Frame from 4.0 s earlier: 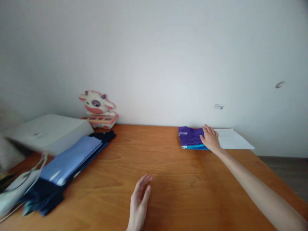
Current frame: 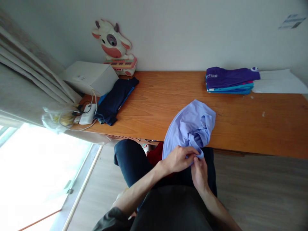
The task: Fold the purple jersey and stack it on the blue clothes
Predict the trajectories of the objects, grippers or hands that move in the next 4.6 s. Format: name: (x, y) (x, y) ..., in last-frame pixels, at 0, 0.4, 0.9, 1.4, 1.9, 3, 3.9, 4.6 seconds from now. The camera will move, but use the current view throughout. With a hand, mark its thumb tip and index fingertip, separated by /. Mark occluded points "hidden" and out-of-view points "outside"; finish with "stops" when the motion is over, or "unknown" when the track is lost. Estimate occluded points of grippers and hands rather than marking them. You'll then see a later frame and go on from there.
lavender printed jersey: (190, 131) (203, 134) (215, 197) (189, 175) (185, 173) (190, 174) (189, 147) (181, 121)
left hand: (195, 156)/(201, 157) (204, 150)/(220, 144) (200, 194)/(207, 188) (169, 175)/(165, 169) (159, 168)/(159, 162) (160, 175)/(158, 177) (154, 121)/(146, 121) (158, 124)/(152, 114)
right hand: (182, 165)/(183, 149) (234, 156)/(232, 151) (248, 201)/(238, 196) (208, 165)/(204, 162) (205, 168)/(207, 170) (216, 165)/(218, 172) (234, 108)/(229, 113) (192, 129)/(195, 116)

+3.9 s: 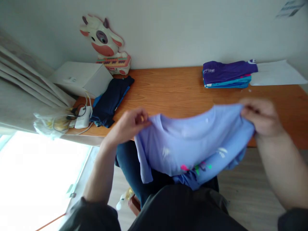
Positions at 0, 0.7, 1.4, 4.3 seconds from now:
lavender printed jersey: (190, 146) (180, 119) (178, 121) (175, 124)
left hand: (152, 122)/(144, 122) (156, 123)/(151, 114) (157, 139)/(158, 127) (130, 116)/(120, 105)
right hand: (234, 104)/(228, 109) (192, 126)/(194, 113) (195, 131)/(193, 118) unknown

